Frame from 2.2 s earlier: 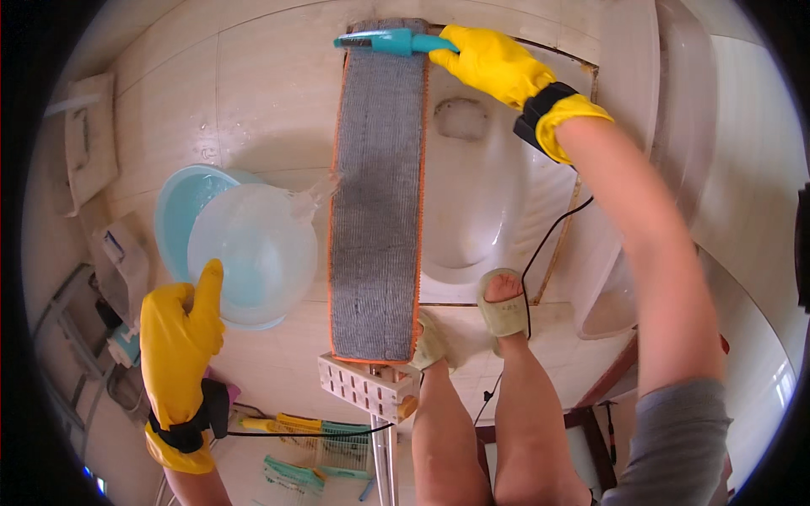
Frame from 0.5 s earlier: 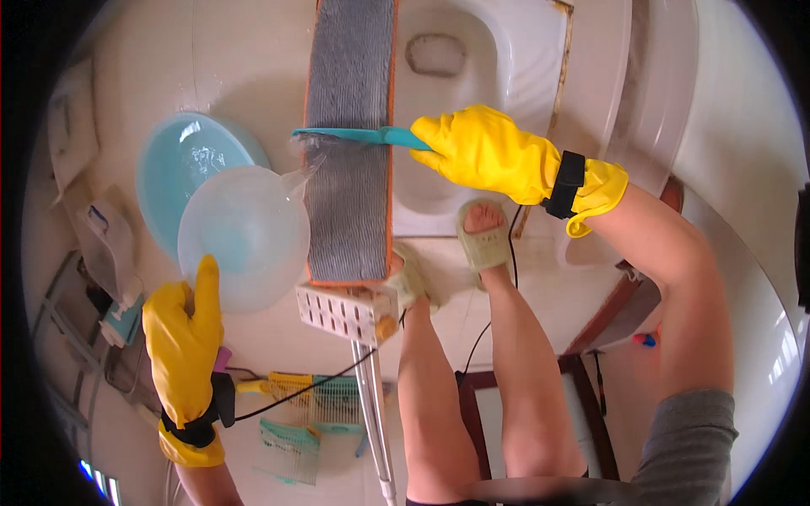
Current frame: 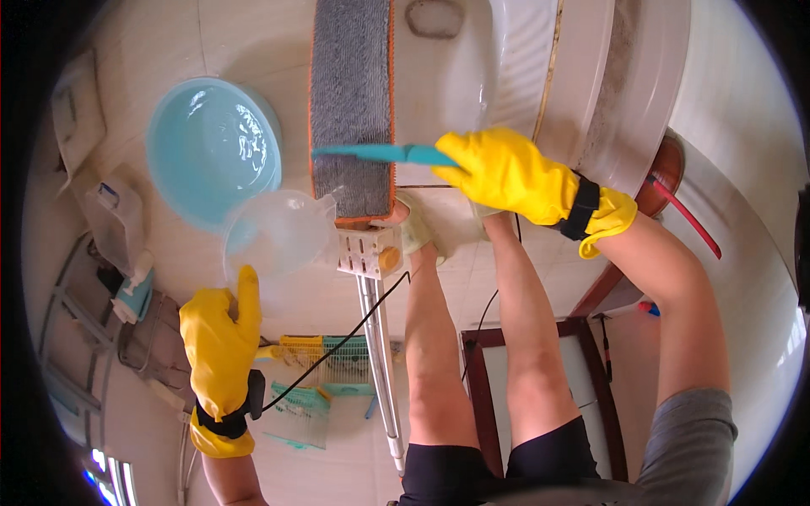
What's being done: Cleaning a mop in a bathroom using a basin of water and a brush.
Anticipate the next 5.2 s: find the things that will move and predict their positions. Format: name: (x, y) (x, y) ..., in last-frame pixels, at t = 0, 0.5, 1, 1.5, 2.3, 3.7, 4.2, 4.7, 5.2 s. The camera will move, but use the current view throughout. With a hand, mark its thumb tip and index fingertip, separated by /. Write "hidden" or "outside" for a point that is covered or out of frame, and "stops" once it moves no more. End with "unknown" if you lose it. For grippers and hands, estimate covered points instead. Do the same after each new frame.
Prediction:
teal scrub brush: (386, 153) (370, 93) (390, 149) (383, 179) (387, 125) outside outside outside outside
translucent plastic jug: (278, 237) (267, 222) (254, 265) (258, 251) (253, 246) (253, 210) (259, 206) (253, 194) (223, 99)
left hand: (251, 273)/(232, 305) (236, 261)/(224, 297) (230, 298)/(226, 335) (238, 284)/(245, 311) (235, 288)/(237, 328) (226, 268)/(224, 314) (237, 250)/(224, 288) (228, 212)/(218, 247) (191, 114)/(185, 152)
right hand: (443, 167)/(457, 152) (418, 113)/(428, 101) (443, 180)/(449, 166) (425, 193)/(439, 178) (428, 122)/(442, 110) outside (462, 17)/(478, 34) (515, 37)/(521, 59) (541, 44)/(544, 64)

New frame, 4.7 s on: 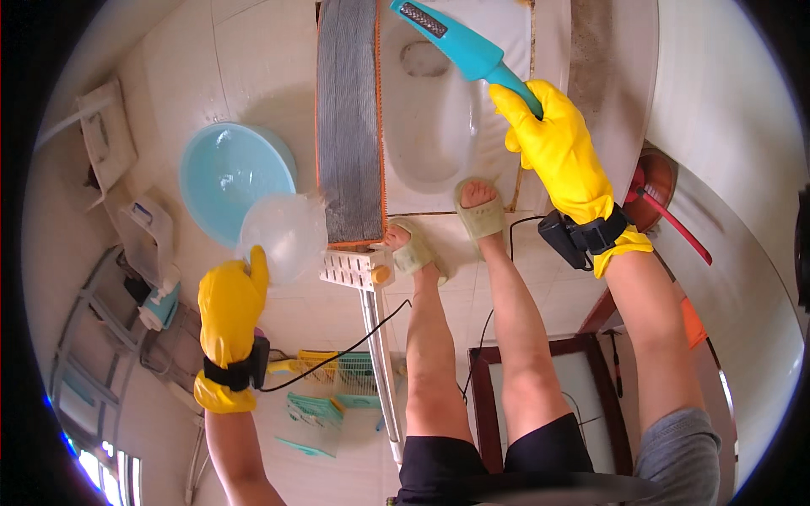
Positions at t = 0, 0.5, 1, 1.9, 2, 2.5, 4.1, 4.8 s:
teal scrub brush: (466, 48) (496, 43) (453, 87) (421, 168) (418, 169) (422, 218) (400, 185) (399, 108)
translucent plastic jug: (281, 238) (248, 148) (235, 211) (227, 212) stops
left hand: (258, 249)/(248, 278) (221, 161)/(215, 193) (217, 246)/(234, 248) (285, 326)/(286, 294) (317, 351)/(322, 322) (463, 394)/(449, 371) (509, 329)/(502, 307) (513, 332)/(515, 312)
right hand: (501, 92)/(511, 109) (525, 98)/(531, 112) (487, 136)/(501, 142) (462, 187)/(476, 174) (459, 186)/(472, 171) (458, 233)/(467, 222) (440, 194)/(455, 180) (430, 101)/(453, 105)

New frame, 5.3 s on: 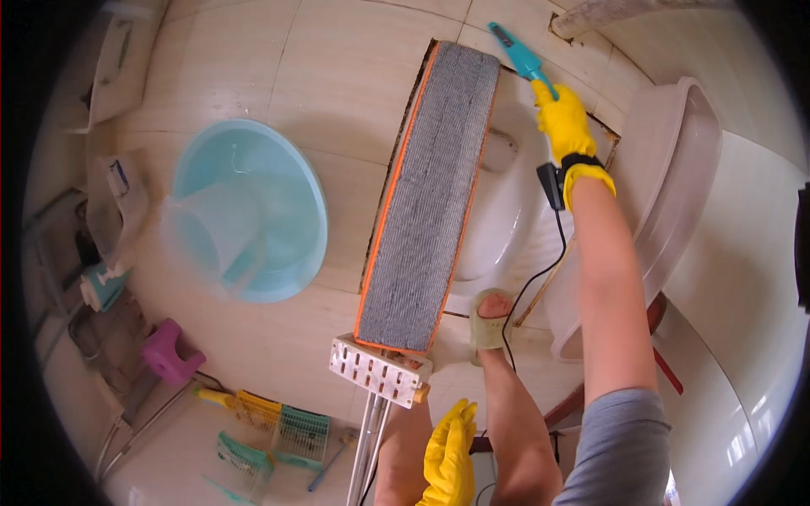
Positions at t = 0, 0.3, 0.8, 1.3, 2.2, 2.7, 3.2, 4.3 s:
teal scrub brush: (521, 57) (515, 47) (528, 112) (506, 135) (632, 372) (649, 370) (637, 410) (637, 410)
flat mop with gray pad and orange grip: (383, 357) (383, 357) (383, 357) (383, 357) (383, 357) (383, 357) (383, 357) (341, 364)
left hand: (456, 437)/(450, 413) (467, 426)/(466, 406) (471, 420)/(476, 403) (447, 406)/(448, 384) (396, 384)/(394, 364) (407, 400)/(402, 380) (323, 450)/(344, 424) outside
right hand: (527, 89)/(532, 101) (512, 73)/(525, 85) (517, 125)/(521, 142) (478, 152)/(495, 166) (600, 357)/(599, 362) (602, 320)/(606, 315) (581, 366)/(597, 352) (627, 394)/(636, 385)

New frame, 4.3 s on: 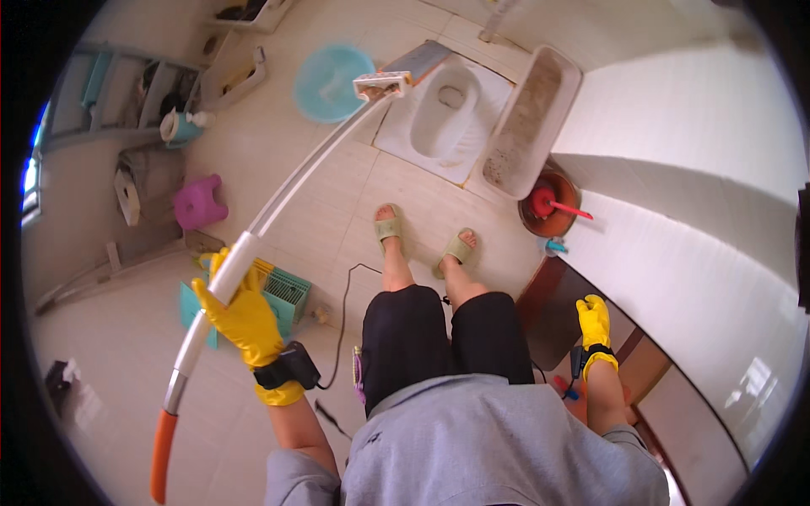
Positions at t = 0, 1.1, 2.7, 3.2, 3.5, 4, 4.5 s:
flat mop with gray pad and orange grip: (367, 108) outside (518, 87) (561, 133) (525, 131) (505, 144) (516, 143)
right hand: (578, 305)/(586, 301) (616, 186)/(624, 178) unknown

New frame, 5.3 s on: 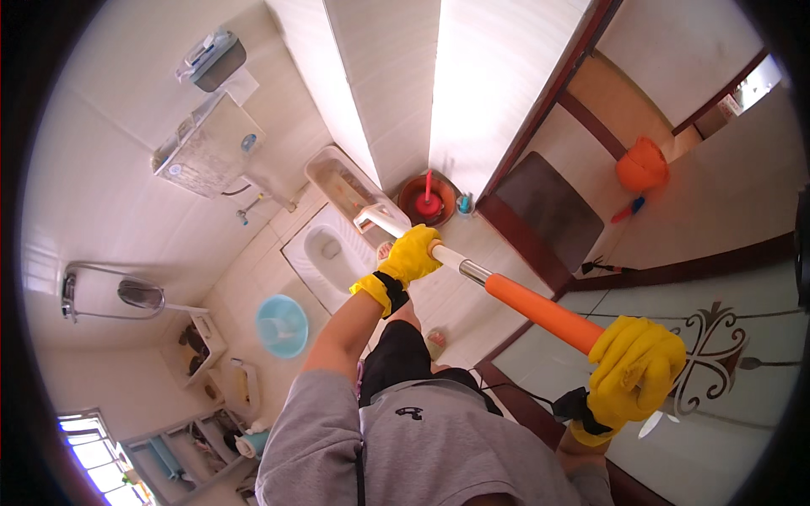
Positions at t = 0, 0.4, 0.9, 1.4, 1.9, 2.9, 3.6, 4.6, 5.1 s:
flat mop with gray pad and orange grip: (387, 224) (388, 219) (394, 234) (383, 223) (382, 226) (345, 169) (310, 167) (310, 185) (310, 220)
left hand: (445, 262)/(441, 242) (462, 254)/(454, 245) (463, 272)/(465, 265) (456, 261)/(455, 253) (451, 257)/(449, 248) (292, 122)/(295, 121) (100, 60)/(99, 50) unknown
right hand: (651, 373)/(633, 377) (675, 378)/(660, 384) (654, 410)/(645, 417) (633, 371)/(630, 380) (614, 361)/(620, 373) (468, 234)/(459, 240) (397, 249)/(398, 258) (325, 208)/(330, 202) (299, 250)/(285, 269)

